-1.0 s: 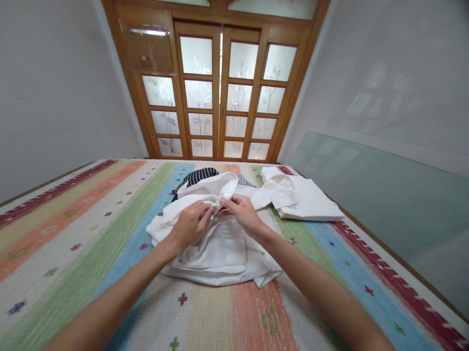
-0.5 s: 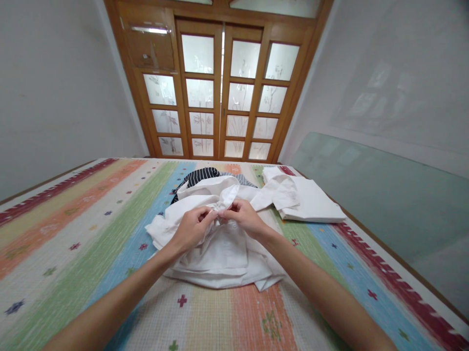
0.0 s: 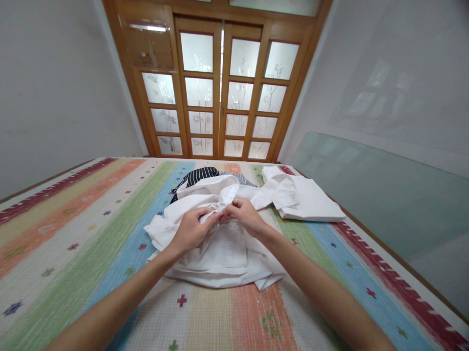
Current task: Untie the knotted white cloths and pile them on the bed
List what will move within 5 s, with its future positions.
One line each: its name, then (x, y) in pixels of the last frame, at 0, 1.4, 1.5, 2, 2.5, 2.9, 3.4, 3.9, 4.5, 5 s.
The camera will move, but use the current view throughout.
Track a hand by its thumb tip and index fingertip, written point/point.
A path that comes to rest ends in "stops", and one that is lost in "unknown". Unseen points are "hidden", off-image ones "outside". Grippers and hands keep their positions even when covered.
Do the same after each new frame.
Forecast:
white shirt: (218, 241) (217, 241) (218, 241) (218, 243) (223, 231) (225, 232) (222, 225) stops
left hand: (221, 215)/(220, 220) (222, 217)/(219, 217) (222, 217)/(218, 216) (225, 218)/(220, 218) (201, 205)/(195, 206) (213, 224)/(220, 212) (225, 246)/(236, 232) (229, 242)/(230, 245) (235, 230)/(230, 233) (234, 235)/(237, 238)
right hand: (221, 209)/(225, 214) (218, 205)/(225, 211) (219, 205)/(226, 210) (220, 204)/(229, 210) (260, 175)/(267, 187) (232, 196)/(240, 207) (245, 224)/(248, 228) (244, 222)/(246, 233) (239, 226)/(242, 239) (234, 229)/(239, 237)

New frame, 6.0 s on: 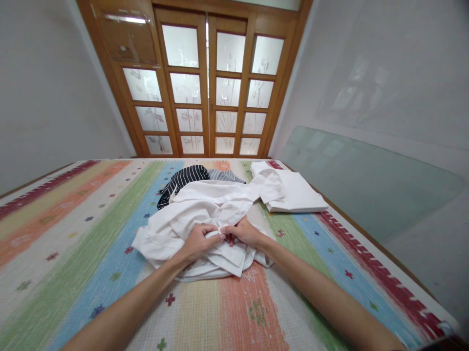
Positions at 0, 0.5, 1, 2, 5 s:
white shirt: (207, 222) (208, 222) (206, 221) (212, 229) (90, 205)
black and white striped garment: (192, 175) (192, 175) (192, 175) (192, 175) (192, 187)
left hand: (226, 235)/(224, 240) (226, 236)/(226, 240) (224, 236)/(226, 238) (211, 235)/(206, 238) (90, 199)/(80, 189)
right hand: (220, 231)/(226, 237) (220, 232)/(225, 235) (221, 231)/(225, 237) (260, 193)/(262, 197) (222, 175)/(222, 170)

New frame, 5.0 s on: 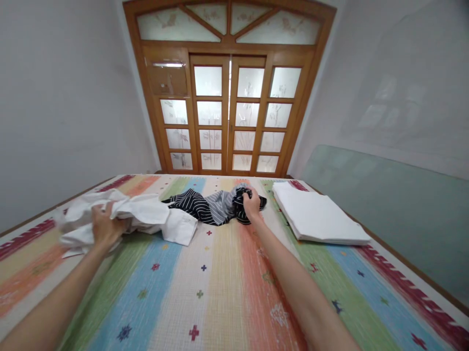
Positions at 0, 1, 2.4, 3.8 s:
white shirt: (126, 216) hidden (119, 223) (113, 230)
white shirt: (315, 212) (315, 212) (315, 212) (236, 225)
black and white striped garment: (216, 206) (231, 207) (232, 211) hidden
right hand: (245, 195)/(244, 189) (240, 216)/(240, 208) (261, 206)/(261, 201) (263, 199)/(265, 203)

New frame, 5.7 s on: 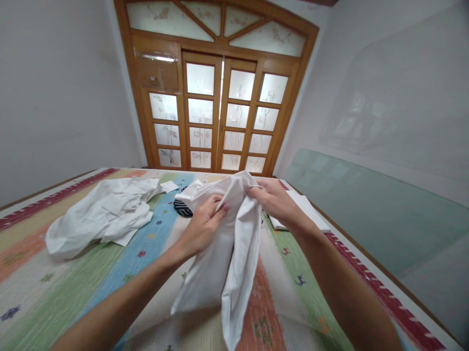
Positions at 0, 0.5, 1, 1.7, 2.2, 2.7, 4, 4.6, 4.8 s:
white shirt: (227, 239) (232, 226) (224, 246) (214, 265) (200, 253) (185, 240) (203, 274) stops
left hand: (231, 204)/(238, 206) (158, 179)/(160, 191) (172, 215)/(169, 206) (220, 237)/(224, 230) unknown
right hand: (246, 192)/(246, 200) (298, 179)/(297, 188) (266, 213)/(269, 209) unknown

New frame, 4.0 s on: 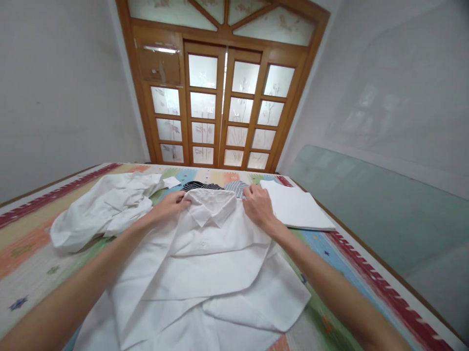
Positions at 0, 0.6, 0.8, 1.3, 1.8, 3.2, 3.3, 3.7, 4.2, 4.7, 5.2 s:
white shirt: (205, 268) (205, 271) (204, 272) (207, 274) (204, 276) (200, 277) (200, 278) (203, 279) stops
right hand: (244, 199)/(244, 200) (211, 212)/(209, 226) (205, 216)/(208, 230) (210, 219)/(210, 233) (208, 228)/(211, 238) (205, 225)/(204, 236) (207, 224)/(205, 236) (207, 224)/(206, 236) (201, 229)/(212, 239) (206, 234)/(217, 239) (210, 228)/(215, 239)

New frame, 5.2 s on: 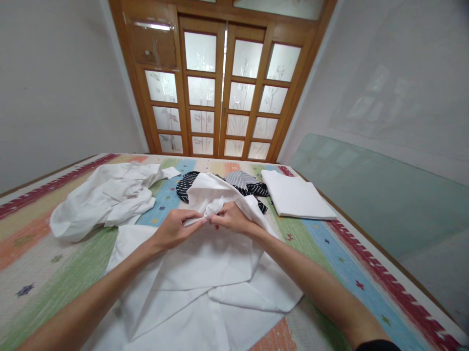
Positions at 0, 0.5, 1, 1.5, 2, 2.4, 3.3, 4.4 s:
white shirt: (205, 268) (204, 258) (207, 203) (217, 178) (211, 199) (208, 207) (197, 223) (197, 219)
left hand: (206, 222)/(206, 224) (192, 197)/(188, 199) (157, 128)/(151, 129) (136, 143)/(133, 142) (147, 145)/(142, 139) (213, 229)/(213, 223) (104, 215)/(114, 211) (183, 175)/(177, 179)
right hand: (210, 218)/(216, 228) (232, 188)/(234, 200) (241, 203)/(236, 196) (296, 163)/(291, 163) (280, 178)/(279, 174) (251, 198)/(239, 196) (299, 182)/(300, 177) (191, 253)/(195, 226)

